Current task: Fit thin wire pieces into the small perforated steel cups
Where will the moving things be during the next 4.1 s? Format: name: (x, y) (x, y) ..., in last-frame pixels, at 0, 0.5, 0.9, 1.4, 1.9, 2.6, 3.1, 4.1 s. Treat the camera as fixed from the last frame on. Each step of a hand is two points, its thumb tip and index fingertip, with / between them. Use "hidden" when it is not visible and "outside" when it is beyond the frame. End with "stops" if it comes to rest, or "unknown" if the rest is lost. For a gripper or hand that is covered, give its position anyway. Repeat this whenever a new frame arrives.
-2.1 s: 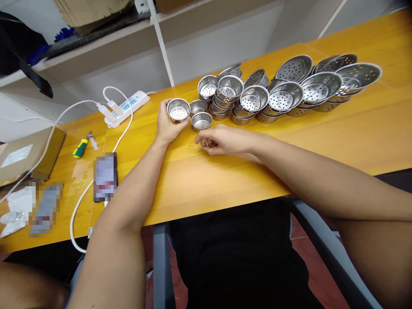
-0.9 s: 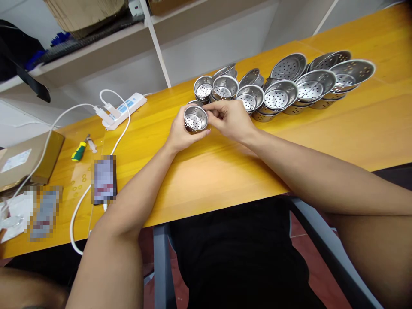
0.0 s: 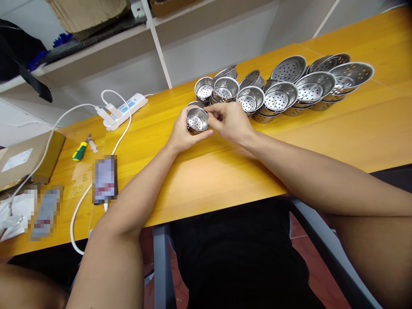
small perforated steel cup: (198, 120) (193, 119) (195, 118) (193, 117) (186, 112) (193, 113) (192, 112) (196, 117)
thin wire piece: (207, 112) (201, 122) (199, 122) (201, 114) hidden hidden hidden hidden
left hand: (210, 136)/(198, 108) (203, 132)/(196, 108) (205, 132)/(197, 107) (202, 129)/(194, 106) (196, 125)/(185, 100) (200, 127)/(190, 101) (199, 126)/(188, 102) (202, 129)/(193, 109)
right hand: (206, 119)/(199, 117) (201, 128)/(202, 122) (196, 126)/(204, 121) (197, 119)/(196, 113) (197, 127)/(189, 106) (198, 131)/(190, 112) (197, 133)/(188, 116) (201, 127)/(198, 125)

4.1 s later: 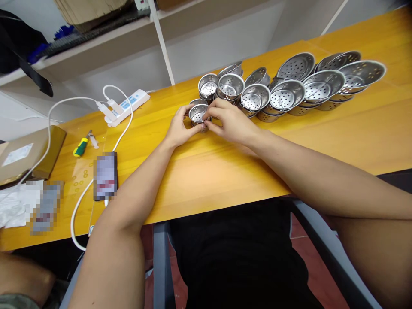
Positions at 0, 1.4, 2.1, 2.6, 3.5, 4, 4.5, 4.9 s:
small perforated steel cup: (199, 114) (195, 106) stops
left hand: (205, 127)/(196, 106) (194, 118)/(187, 102) (186, 121)/(179, 121) (187, 124)/(180, 126) (192, 125)/(182, 129) (189, 126)/(181, 128) stops
right hand: (204, 124)/(201, 122) (199, 137)/(193, 112) (198, 147)/(204, 148) (198, 147)/(204, 148) (199, 138)/(205, 141) (198, 137)/(205, 140) (217, 101)/(212, 86) (225, 99)/(220, 95)

